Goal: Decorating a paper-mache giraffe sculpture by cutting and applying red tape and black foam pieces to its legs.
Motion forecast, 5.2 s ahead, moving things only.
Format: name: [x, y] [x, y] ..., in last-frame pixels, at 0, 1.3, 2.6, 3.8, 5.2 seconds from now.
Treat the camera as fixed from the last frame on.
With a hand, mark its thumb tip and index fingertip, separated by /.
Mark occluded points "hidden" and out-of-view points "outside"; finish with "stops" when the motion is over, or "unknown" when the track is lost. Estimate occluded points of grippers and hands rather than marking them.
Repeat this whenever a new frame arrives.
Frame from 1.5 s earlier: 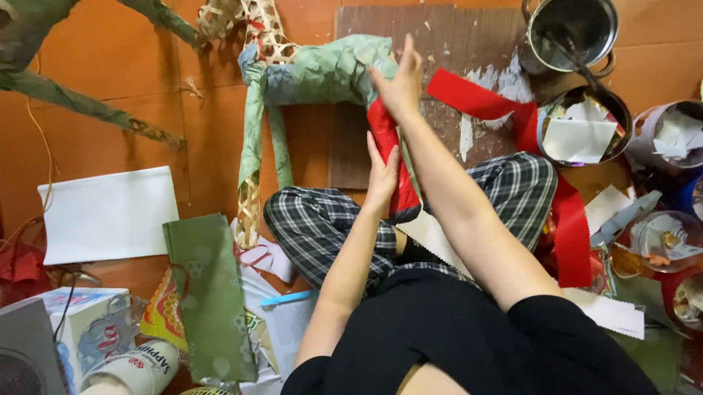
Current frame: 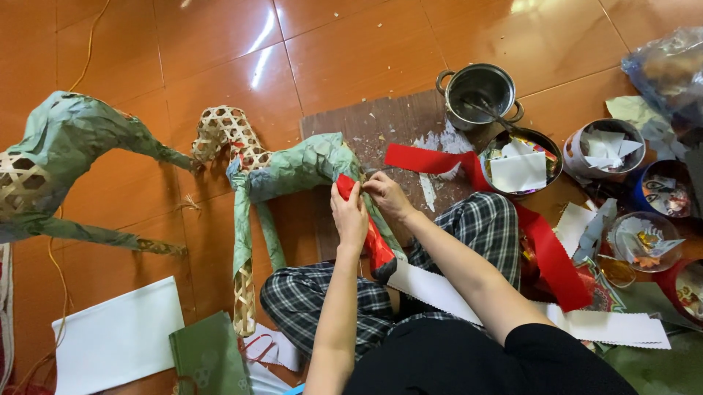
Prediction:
paper-mache giraffe with red leg: [299, 167] [315, 165] stops
black square sheet: hidden hidden hidden outside [417, 287]
left hand: [362, 198]/[361, 182] [325, 308]/[323, 293] [270, 316]/[286, 302] [323, 306]/[316, 301] [374, 273]/[372, 272]
right hand: [366, 190]/[360, 188] [373, 184]/[383, 176] [586, 284]/[588, 281] outside [439, 263]/[448, 272]

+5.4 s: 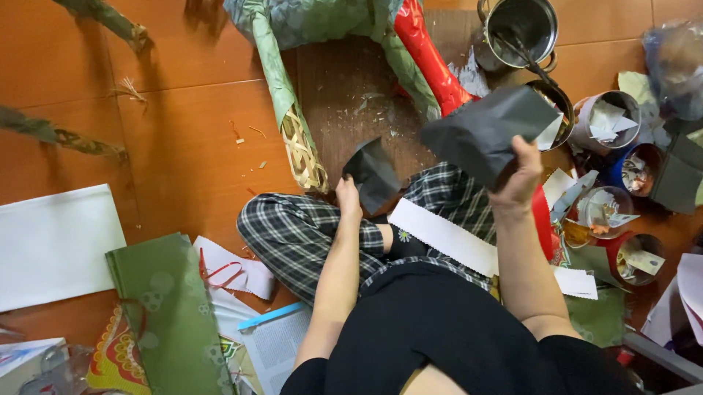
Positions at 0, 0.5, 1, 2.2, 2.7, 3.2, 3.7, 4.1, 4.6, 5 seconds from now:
paper-mache giraffe with red leg: [319, 18] [319, 18] [319, 18] [319, 18] [319, 18] [319, 18] [319, 18] [263, 80] stops
black square sheet: [489, 132] [420, 136] [312, 210] [394, 185] [398, 187] [345, 154] stops
black square sheet: [372, 176] [362, 142] stops
red-handled scissors: hidden hidden hidden [505, 319] [502, 306] [553, 339] [366, 193] [336, 170] [334, 171] [340, 175]
left hand: [348, 169]/[342, 171] [388, 193]/[358, 168] [299, 216]/[302, 204] [324, 186]/[322, 180] [327, 180]/[310, 168] [313, 193]/[298, 176] [282, 110]/[241, 87] [279, 123]/[259, 107] stops
right hand: [516, 139]/[523, 123] [413, 186]/[414, 159] [348, 178]/[356, 144] [539, 220]/[538, 218] [481, 325]/[490, 323] [561, 327]/[568, 345] [354, 213]/[369, 190] [332, 195]/[346, 170] [339, 173]/[343, 170] [340, 198]/[357, 179]

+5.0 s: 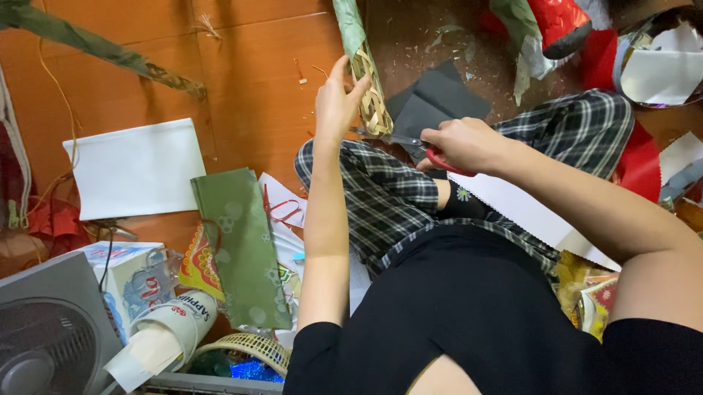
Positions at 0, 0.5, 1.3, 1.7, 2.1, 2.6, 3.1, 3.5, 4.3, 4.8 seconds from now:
paper-mache giraffe with red leg: [351, 33] [358, 39] outside outside outside outside outside outside outside outside
black square sheet: [428, 112] [428, 112] [440, 116] [451, 117] [452, 118] [419, 158] [388, 166] [369, 168] [375, 143] [402, 163]
red-handled scissors: [422, 147] [418, 143] [482, 77] [497, 67] [510, 91] stops
left hand: [369, 79]/[346, 59] [371, 82]/[351, 65] [422, 128]/[411, 111] [423, 123]/[411, 93] [437, 123]/[440, 114] [386, 143]/[371, 129] [361, 163]/[374, 158] [355, 160]/[375, 153] [377, 117]/[381, 123] [381, 107]/[377, 107]
right hand: [419, 171]/[442, 151] [415, 149]/[426, 135] [482, 100]/[488, 79] [502, 90]/[501, 65] [454, 120]/[477, 48] [446, 144]/[448, 139] [424, 158]/[424, 144] [422, 195]/[389, 175] [383, 118]/[389, 103] [382, 128]/[383, 112]

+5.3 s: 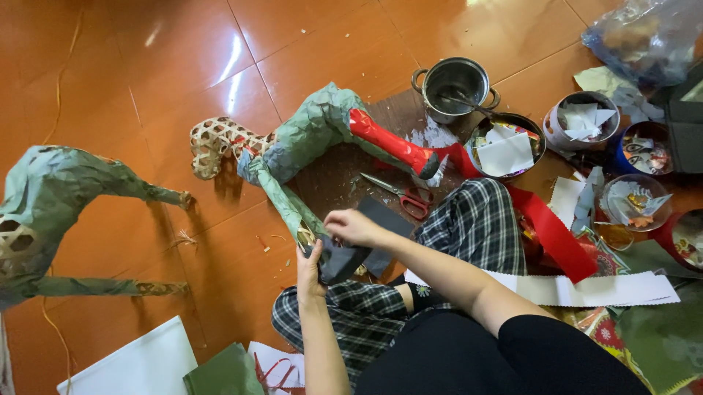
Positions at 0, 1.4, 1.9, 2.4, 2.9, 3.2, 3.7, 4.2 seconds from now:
paper-mache giraffe with red leg: [305, 134] [298, 136] [297, 135] [299, 138] [293, 146] stops
black square sheet: [338, 257] [329, 264] [330, 265] [329, 266] [323, 269] [320, 272] stops
long red strip with white backing: [544, 290] [544, 290] [544, 290] [544, 290] [545, 290] [524, 295] [529, 292] [526, 289]
left hand: [320, 238]/[301, 234] [303, 233]/[311, 227] [299, 236]/[308, 228] [317, 239]/[308, 236] [324, 251]/[310, 245] [323, 254]/[307, 247] [319, 256]/[304, 253] [320, 257]/[306, 253]
right hand: [326, 231]/[325, 230] [307, 237]/[308, 205] [289, 234]/[287, 205] [280, 242]/[272, 209] [409, 256]/[413, 252] [428, 285]/[430, 270] [427, 268]/[432, 265] [429, 274]/[430, 268]

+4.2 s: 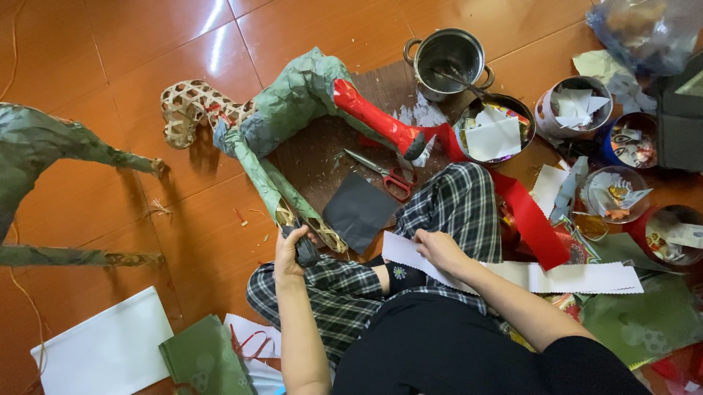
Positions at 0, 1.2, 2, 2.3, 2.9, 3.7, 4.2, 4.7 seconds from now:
paper-mache giraffe with red leg: [280, 110] [281, 98] [275, 66] [280, 59] [273, 89] [269, 131] stops
black square sheet: [303, 248] [307, 248] [307, 238] [311, 234] [312, 230] hidden hidden [320, 267]
long red strip with white backing: [514, 274] [499, 162] [506, 141] [509, 143] [501, 112] [400, 200] [347, 209] [323, 228]
left hand: [307, 228]/[291, 223] [311, 229]/[296, 225] [306, 222]/[302, 222] [309, 218]/[302, 215] [304, 206]/[304, 204] [271, 253]/[288, 245] [291, 253]/[289, 252] [291, 259]/[298, 260]
right hand: [417, 250]/[418, 244] [489, 132]/[493, 134] [430, 60]/[436, 56] [416, 73]/[417, 76] [439, 86]/[424, 43] [316, 252]/[297, 248] [328, 261]/[343, 271] [326, 236]/[330, 235]

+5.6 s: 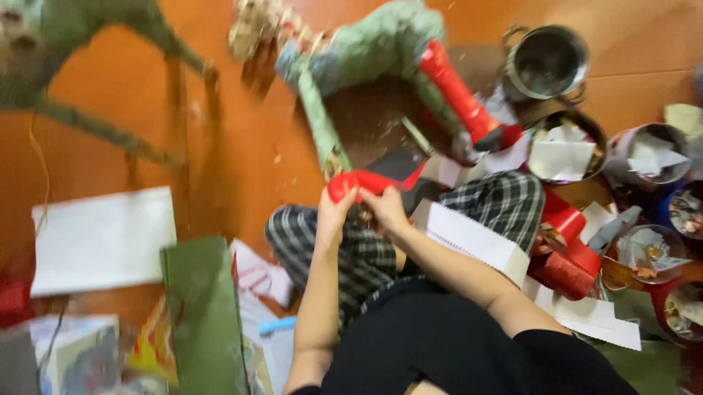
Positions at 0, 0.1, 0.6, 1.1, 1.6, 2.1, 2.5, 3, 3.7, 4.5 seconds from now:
paper-mache giraffe with red leg: [354, 55] [363, 50] [400, 42] [396, 47] [389, 46] [392, 45] [390, 49] [370, 57] [371, 55] [354, 71]
long red strip with white backing: [401, 181] [406, 174] [429, 166] [413, 182] [413, 190] [318, 202] [269, 111] [366, 160] [386, 162] [271, 180]
left hand: [360, 187]/[342, 179] [359, 185]/[339, 176] [366, 178]/[358, 170] [335, 177]/[344, 176] [352, 194]/[331, 178] [297, 202]/[251, 193] [314, 120]/[289, 105] [340, 178]/[327, 176] [347, 190]/[331, 181] [276, 165]/[235, 159]
right hand: [356, 184]/[361, 196] [363, 188]/[371, 207] [336, 171]/[349, 164] [324, 185]/[342, 173] [334, 177]/[344, 180] [335, 184]/[338, 181] [318, 212]/[327, 187] [344, 176]/[351, 190] [331, 179]/[335, 185] [316, 195]/[331, 163]

